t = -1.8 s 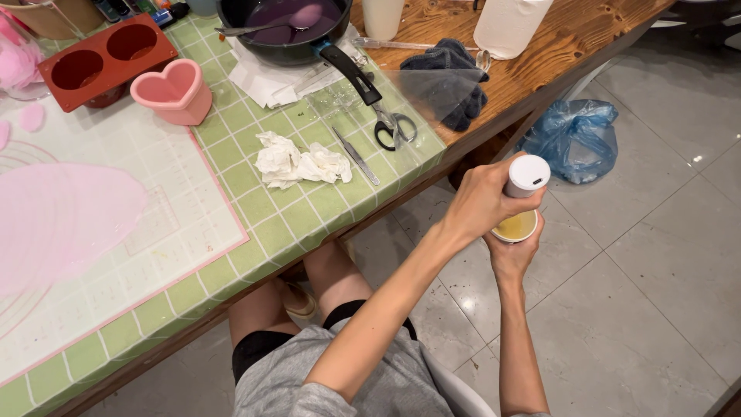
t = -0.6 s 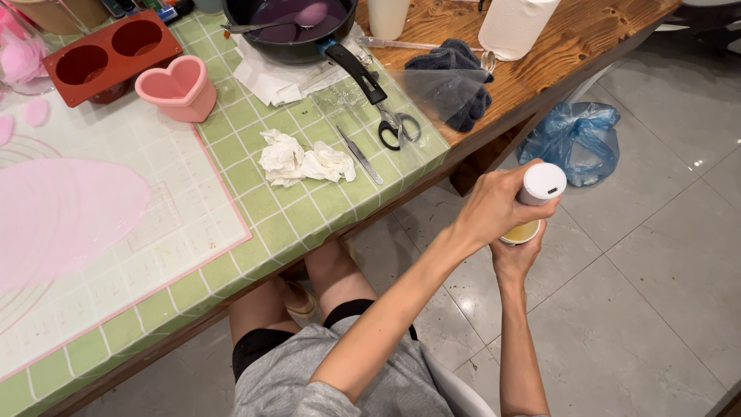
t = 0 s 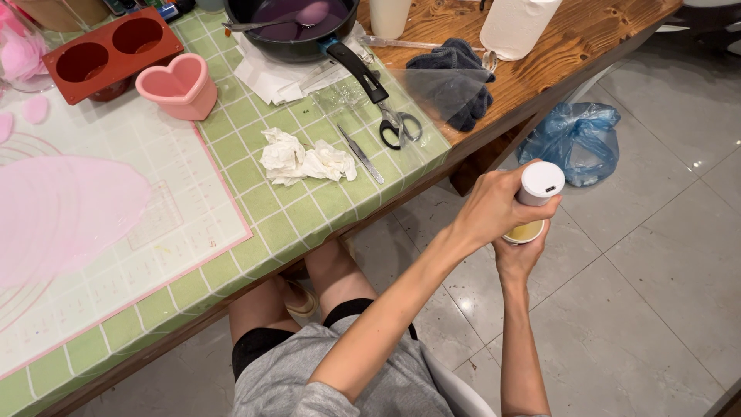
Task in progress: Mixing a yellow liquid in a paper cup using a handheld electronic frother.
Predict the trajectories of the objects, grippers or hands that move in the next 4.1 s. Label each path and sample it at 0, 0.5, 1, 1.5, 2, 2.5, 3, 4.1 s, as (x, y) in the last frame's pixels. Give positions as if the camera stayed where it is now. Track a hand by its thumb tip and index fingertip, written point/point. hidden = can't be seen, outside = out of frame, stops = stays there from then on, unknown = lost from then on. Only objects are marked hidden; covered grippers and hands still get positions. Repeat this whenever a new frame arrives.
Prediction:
left hand: (559, 204)/(551, 176) (551, 204)/(544, 165) (548, 199)/(541, 162) (551, 202)/(545, 169) (558, 207)/(550, 179) (553, 204)/(546, 169) (549, 203)/(543, 169) (547, 202)/(538, 166)

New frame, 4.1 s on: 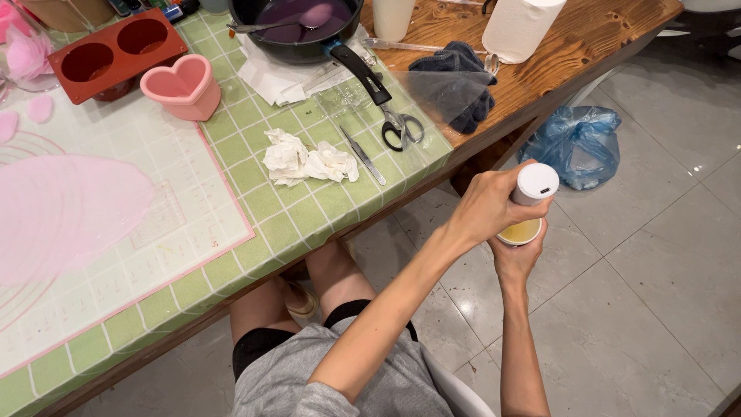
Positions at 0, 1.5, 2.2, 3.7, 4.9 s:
white handheld electric frother: (535, 185) (534, 184) (591, 144) (559, 174) (567, 175)
paper cup of yellow liquid: (519, 232) (518, 231) (568, 198) (540, 218) (548, 217)
left hand: (549, 204)/(541, 168) (548, 203)/(540, 165) (606, 166)/(605, 124) (575, 200)/(570, 164) (585, 200)/(579, 155)
right hand: (484, 225)/(530, 206) (484, 225)/(529, 205) (528, 192)/(584, 170) (504, 212)/(553, 188) (511, 211)/(562, 188)

